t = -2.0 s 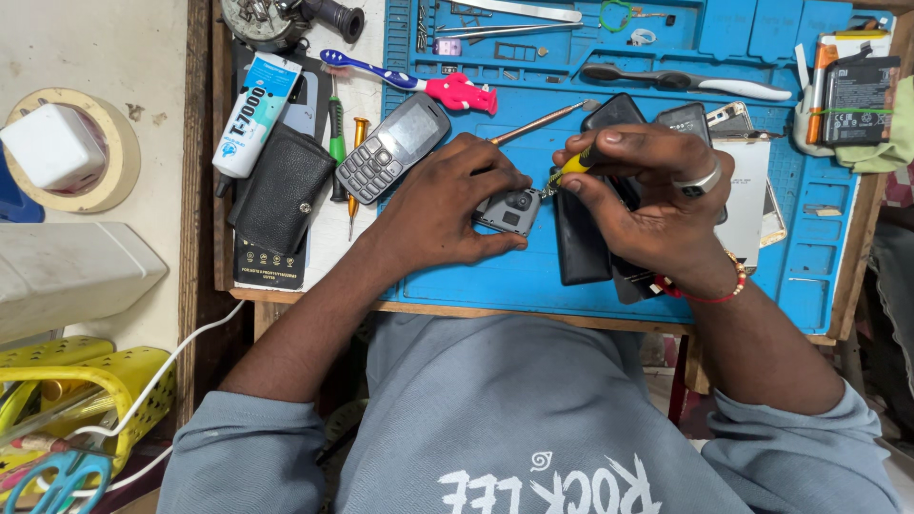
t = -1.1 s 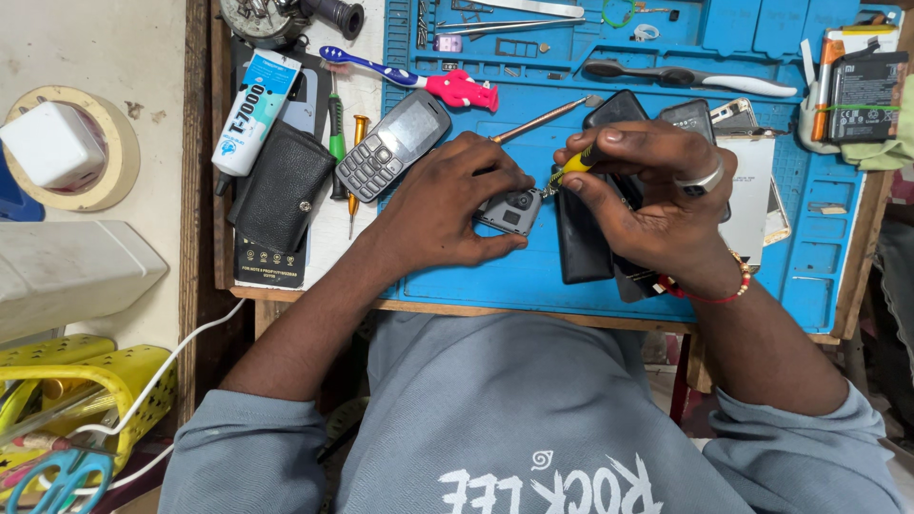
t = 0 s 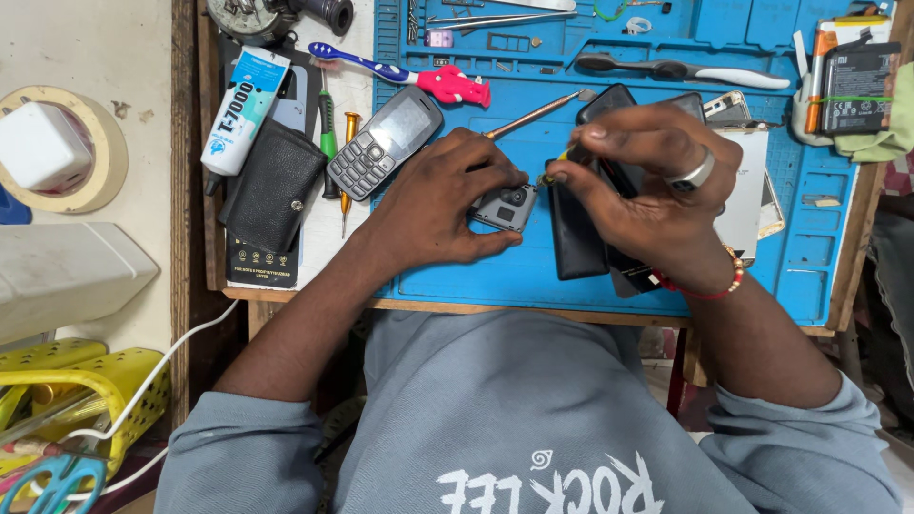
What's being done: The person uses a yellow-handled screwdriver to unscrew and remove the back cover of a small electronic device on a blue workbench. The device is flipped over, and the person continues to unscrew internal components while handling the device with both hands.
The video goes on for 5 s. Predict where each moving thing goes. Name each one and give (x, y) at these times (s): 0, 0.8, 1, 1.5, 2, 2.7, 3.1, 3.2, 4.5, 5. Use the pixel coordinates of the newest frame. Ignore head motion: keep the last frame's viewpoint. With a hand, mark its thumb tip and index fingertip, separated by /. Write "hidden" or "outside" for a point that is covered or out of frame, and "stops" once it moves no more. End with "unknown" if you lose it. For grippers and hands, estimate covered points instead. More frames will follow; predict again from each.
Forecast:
left hand: (515, 244)/(520, 184) (514, 245)/(520, 183) (514, 245)/(520, 183) (517, 245)/(522, 183) (515, 246)/(519, 185) (517, 246)/(521, 184) (517, 245)/(521, 183) (514, 245)/(519, 183) (523, 255)/(514, 175) (534, 231)/(477, 178)
right hand: (555, 168)/(586, 136) (550, 176)/(590, 135) (570, 188)/(587, 155) (557, 200)/(588, 143) (545, 196)/(582, 138) (561, 208)/(593, 153) (571, 192)/(597, 147) (560, 199)/(598, 138) (571, 187)/(599, 147) (556, 183)/(592, 147)

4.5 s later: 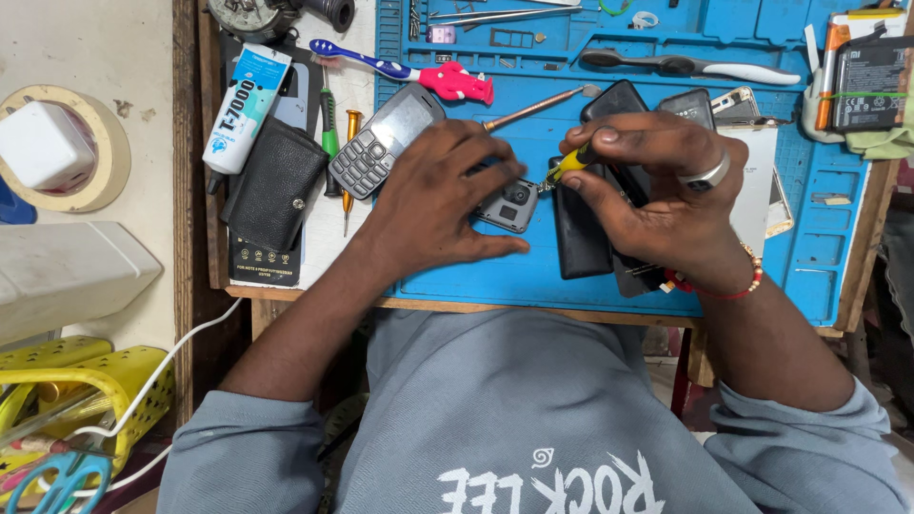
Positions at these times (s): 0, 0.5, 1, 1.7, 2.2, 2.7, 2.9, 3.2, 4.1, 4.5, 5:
left hand: (526, 253)/(518, 172) (537, 229)/(480, 176) (541, 226)/(486, 176) (542, 225)/(488, 174) (541, 225)/(488, 174) (540, 226)/(486, 176) (540, 225)/(486, 178) (538, 227)/(487, 177) (531, 233)/(488, 175) stops
right hand: (575, 184)/(604, 144) (560, 180)/(596, 144) (553, 175)/(592, 137) (557, 173)/(598, 140) (546, 178)/(590, 132) (547, 181)/(590, 136) (567, 190)/(586, 156) (541, 189)/(585, 135) (570, 191)/(590, 136) (573, 176)/(602, 129) (578, 173)/(605, 122)

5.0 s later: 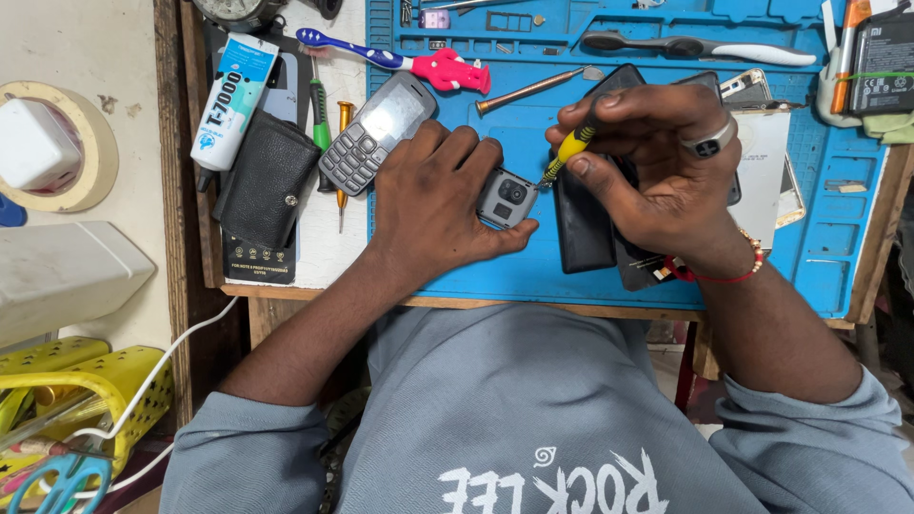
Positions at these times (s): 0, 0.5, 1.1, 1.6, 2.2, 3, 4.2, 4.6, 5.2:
yellow-handled screwdriver: (570, 147) (576, 146) (660, 73) (653, 74) (693, 56) (684, 62) (696, 64) (691, 69) (688, 74)
left hand: (534, 223)/(486, 168) (532, 224)/(486, 167) (553, 220)/(515, 163) (533, 185)/(527, 172) (485, 143)/(503, 128) (498, 150)/(508, 145) (495, 123)/(499, 108) (491, 233)/(500, 170) (508, 203)/(486, 146)
right hand: (580, 163)/(608, 109) (586, 160)/(621, 108) (671, 82)/(760, 13) (668, 78)/(752, 9) (710, 59)/outside (702, 67)/outside (723, 60)/outside (712, 72)/outside (707, 79)/(794, 9)

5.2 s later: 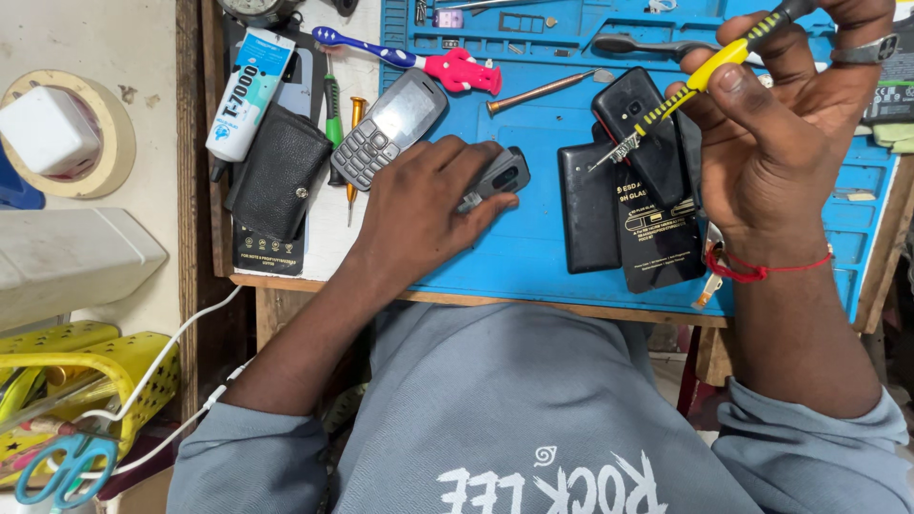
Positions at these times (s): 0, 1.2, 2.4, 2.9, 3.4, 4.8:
yellow-handled screwdriver: (698, 80) (684, 94) (643, 120) (650, 116) (655, 113) (572, 176)
small grey phone with open back: (474, 193) (521, 191) (508, 205) (509, 193) (502, 158) (498, 176)
left hand: (516, 203)/(495, 146) (513, 194)/(506, 120) (507, 202)/(517, 135) (503, 190)/(489, 134) (484, 161)/(444, 143) (488, 242)/(500, 137)
right hand: (717, 84)/(806, 18) (692, 110)/(792, 44) (644, 129)/(741, 71) (653, 129)/(745, 68) (661, 125)/(750, 64) (578, 199)/(642, 145)

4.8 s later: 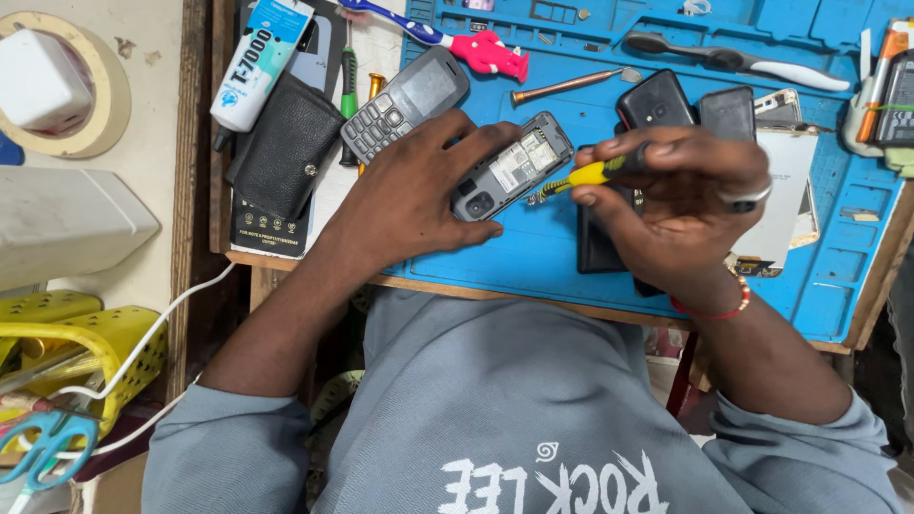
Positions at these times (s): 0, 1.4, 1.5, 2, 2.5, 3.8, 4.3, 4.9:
yellow-handled screwdriver: (587, 174) (517, 199) (522, 188) (523, 197) (511, 197) (529, 188) (520, 196) (519, 197)
right hand: (590, 199)/(663, 149) (504, 220)/(535, 205) (505, 206)/(537, 185) (497, 219)/(537, 197) (508, 213)/(518, 189) (512, 221)/(553, 180) (513, 237)/(542, 202) (495, 211)/(526, 188)

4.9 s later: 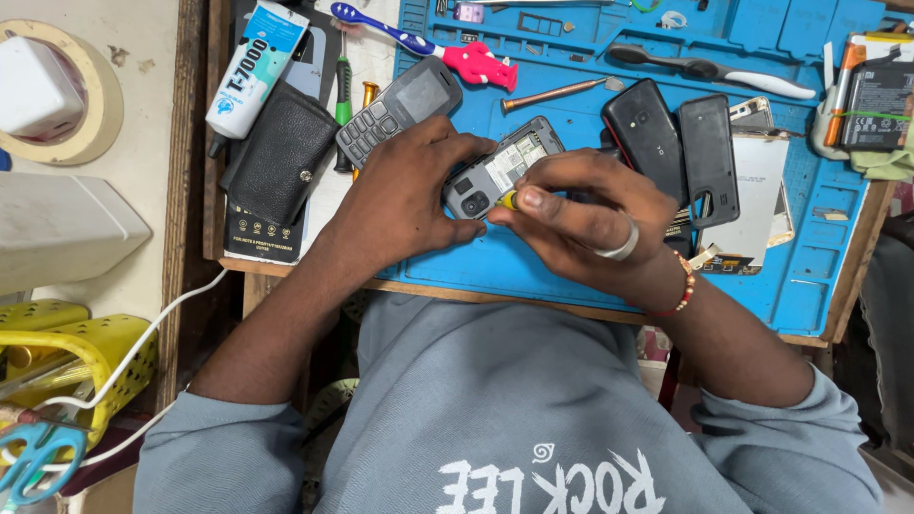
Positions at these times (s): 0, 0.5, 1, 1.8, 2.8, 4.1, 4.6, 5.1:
right hand: (487, 215)/(518, 190) (489, 207)/(514, 180) (497, 205)/(517, 178) (491, 229)/(521, 173) (484, 212)/(507, 183) (491, 237)/(523, 189) (496, 222)/(532, 173) (483, 226)/(514, 178)

